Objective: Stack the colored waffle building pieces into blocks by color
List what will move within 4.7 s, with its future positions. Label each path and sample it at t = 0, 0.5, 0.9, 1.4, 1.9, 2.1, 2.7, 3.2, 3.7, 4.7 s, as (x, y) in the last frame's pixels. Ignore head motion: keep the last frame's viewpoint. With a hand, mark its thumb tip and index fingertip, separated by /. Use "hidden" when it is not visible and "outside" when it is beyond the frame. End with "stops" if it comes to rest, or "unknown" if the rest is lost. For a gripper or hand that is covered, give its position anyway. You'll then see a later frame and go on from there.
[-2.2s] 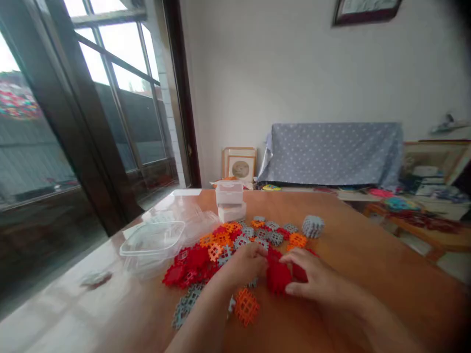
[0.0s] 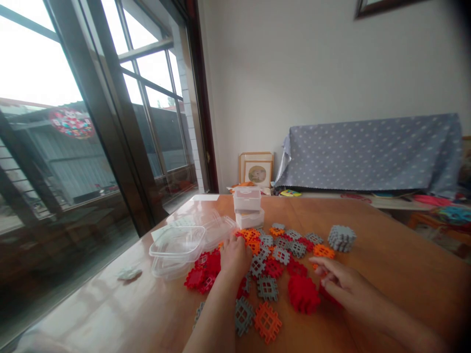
solid red waffle piece: hidden hidden (248, 227) (305, 260) (306, 262) (304, 262) (305, 279) hidden hidden hidden
left hand: (247, 248)/(245, 246) (253, 249)/(245, 245) (256, 239)/(255, 229) (298, 261)/(293, 251) (298, 250)/(312, 268) (298, 250)/(311, 265) (279, 240)/(286, 254) (287, 263)/(287, 277) (290, 278)/(292, 294) (302, 279)/(295, 296)
right hand: (322, 279)/(309, 263) (317, 275)/(308, 265) (319, 271)/(309, 262) (309, 278)/(308, 243) (313, 273)/(306, 250) (311, 279)/(309, 248) (321, 298)/(307, 272) (321, 287)/(313, 272) (313, 276)/(314, 289) (314, 268)/(312, 279)

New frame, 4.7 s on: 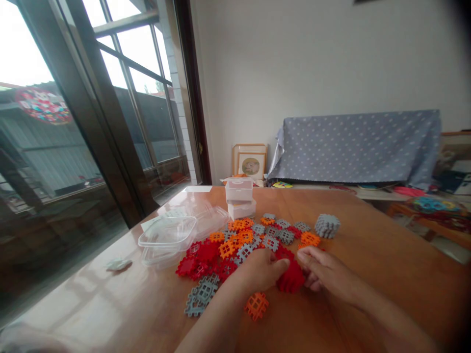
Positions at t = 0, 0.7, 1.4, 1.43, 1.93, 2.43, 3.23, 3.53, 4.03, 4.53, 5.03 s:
solid red waffle piece: (208, 252) (208, 252) (208, 252) (208, 252) (222, 248) (238, 242) (249, 238) (245, 233) (258, 228) (289, 247) (297, 258)
left hand: (288, 263)/(281, 279) (230, 246)/(219, 241) (246, 247)/(240, 238) (249, 246)/(243, 237) (227, 246)/(220, 242) (241, 243)/(239, 231) (247, 241)/(246, 241) (245, 237)/(245, 233) (250, 227)/(249, 221) (277, 242)/(274, 236) (273, 238)/(270, 234)
right hand: (299, 253)/(297, 263) (304, 251)/(297, 254) (305, 254)/(299, 259) (305, 254)/(299, 258) (301, 257)/(298, 263) (304, 254)/(298, 258) (302, 251)/(299, 259) (299, 252)/(299, 261) (303, 249)/(298, 251) (297, 266)/(295, 234) (301, 274)/(295, 252)

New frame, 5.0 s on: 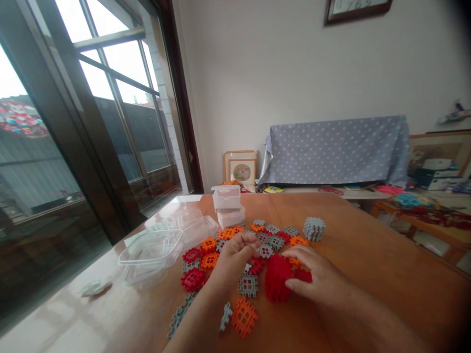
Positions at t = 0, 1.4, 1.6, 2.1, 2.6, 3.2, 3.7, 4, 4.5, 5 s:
solid red waffle piece: hidden (228, 251) (223, 243) (244, 247) (276, 266) hidden hidden hidden hidden hidden
left hand: (258, 247)/(256, 242) (228, 259)/(228, 252) (224, 247)/(226, 247) (241, 239)/(240, 241) (269, 251)/(267, 258) (263, 269)/(265, 266) (257, 278)/(262, 278) (230, 252)/(234, 252) (255, 273)/(245, 245) (229, 247)/(230, 246)
right hand: (288, 282)/(282, 260) (287, 266)/(282, 253) (287, 265)/(282, 253) (287, 266)/(282, 246) (285, 283)/(278, 256) (291, 290)/(282, 261) (293, 265)/(295, 276) (295, 259)/(293, 264) (293, 259)/(290, 261) (291, 261)/(289, 263)

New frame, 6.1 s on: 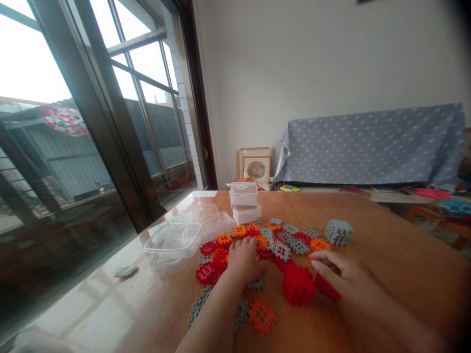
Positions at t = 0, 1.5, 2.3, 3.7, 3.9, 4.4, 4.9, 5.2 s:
solid red waffle piece: hidden hidden (234, 233) (295, 273) hidden hidden hidden hidden
left hand: (265, 264)/(258, 245) (232, 239)/(235, 236) (237, 240)/(238, 227) (281, 280)/(285, 274) (283, 270)/(285, 272) (290, 274)/(285, 279) (293, 273)/(285, 279) (296, 272)/(286, 277)
right hand: (314, 263)/(309, 263) (314, 265)/(308, 264) (314, 266)/(309, 265) (304, 307)/(290, 249) (305, 306)/(290, 249) (305, 312)/(292, 248) (310, 298)/(300, 274) (311, 276)/(306, 285)

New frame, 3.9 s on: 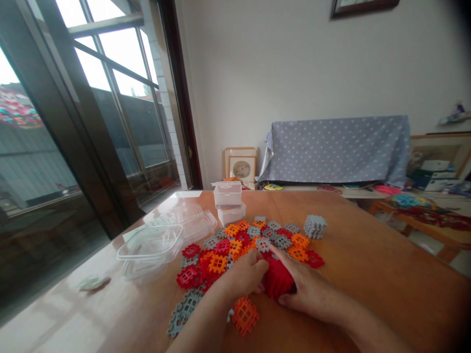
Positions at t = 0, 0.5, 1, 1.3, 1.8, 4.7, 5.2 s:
stack of red waffle pieces: (278, 277) (279, 283) (278, 282) (279, 284) (307, 294) (337, 240) (337, 241)
left hand: (266, 267)/(267, 269) (272, 270)/(267, 275) (274, 268)/(267, 275) (277, 267)/(269, 273) (300, 278)/(295, 293) (320, 222)/(325, 234) unknown
right hand: (285, 299)/(272, 245) (285, 305)/(274, 245) (289, 291)/(281, 269) (290, 270)/(286, 279) (317, 288)/(308, 296) (352, 232)/(340, 239) (351, 231)/(341, 239)

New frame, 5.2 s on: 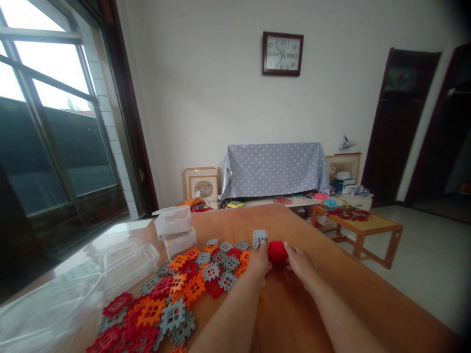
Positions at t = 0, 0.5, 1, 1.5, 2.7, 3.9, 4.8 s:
gray lattice waffle piece: hidden hidden (222, 289) (209, 275) (224, 267) (217, 304) (223, 321)
right hand: (285, 242)/(281, 250) (303, 241)/(296, 244) (260, 247)/(256, 252) (214, 286)/(216, 262) (230, 276)/(227, 278) (223, 299)/(222, 297) (230, 309)/(232, 315)

